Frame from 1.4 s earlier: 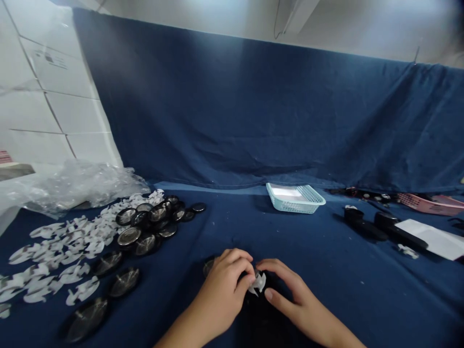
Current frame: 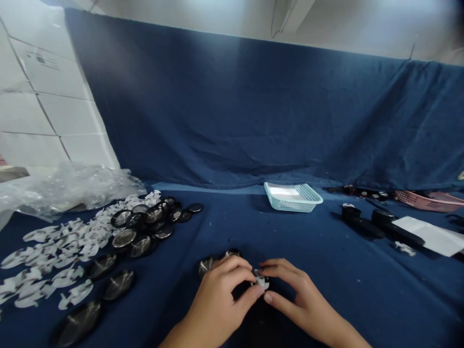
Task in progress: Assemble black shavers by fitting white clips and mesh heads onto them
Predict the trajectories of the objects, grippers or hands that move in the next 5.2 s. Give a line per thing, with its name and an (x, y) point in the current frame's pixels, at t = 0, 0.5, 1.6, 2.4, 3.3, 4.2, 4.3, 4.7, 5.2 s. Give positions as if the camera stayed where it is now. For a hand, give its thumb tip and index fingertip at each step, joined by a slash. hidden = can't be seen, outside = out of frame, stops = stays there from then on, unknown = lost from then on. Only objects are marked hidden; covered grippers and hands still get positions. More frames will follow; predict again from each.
left hand: (260, 285)/(263, 286) (262, 312)/(263, 290) (261, 312)/(260, 284) (261, 313)/(262, 284) (262, 318)/(260, 265) (263, 320)/(257, 257) stops
right hand: (266, 296)/(259, 280) (274, 313)/(264, 278) (273, 308)/(265, 280) (271, 309)/(263, 291) (277, 304)/(258, 292) (277, 287)/(267, 298) (273, 295)/(261, 298) (274, 289)/(262, 283) (271, 306)/(255, 288)

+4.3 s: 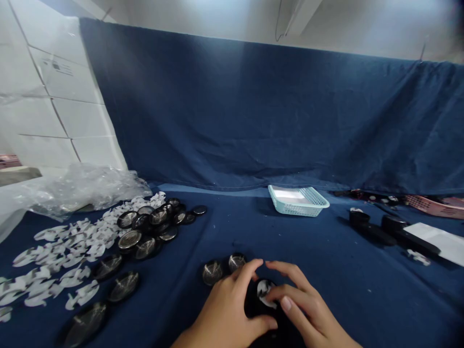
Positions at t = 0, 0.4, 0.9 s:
right hand: (280, 303)/(267, 306) (280, 297)/(268, 289) (278, 315)/(261, 294)

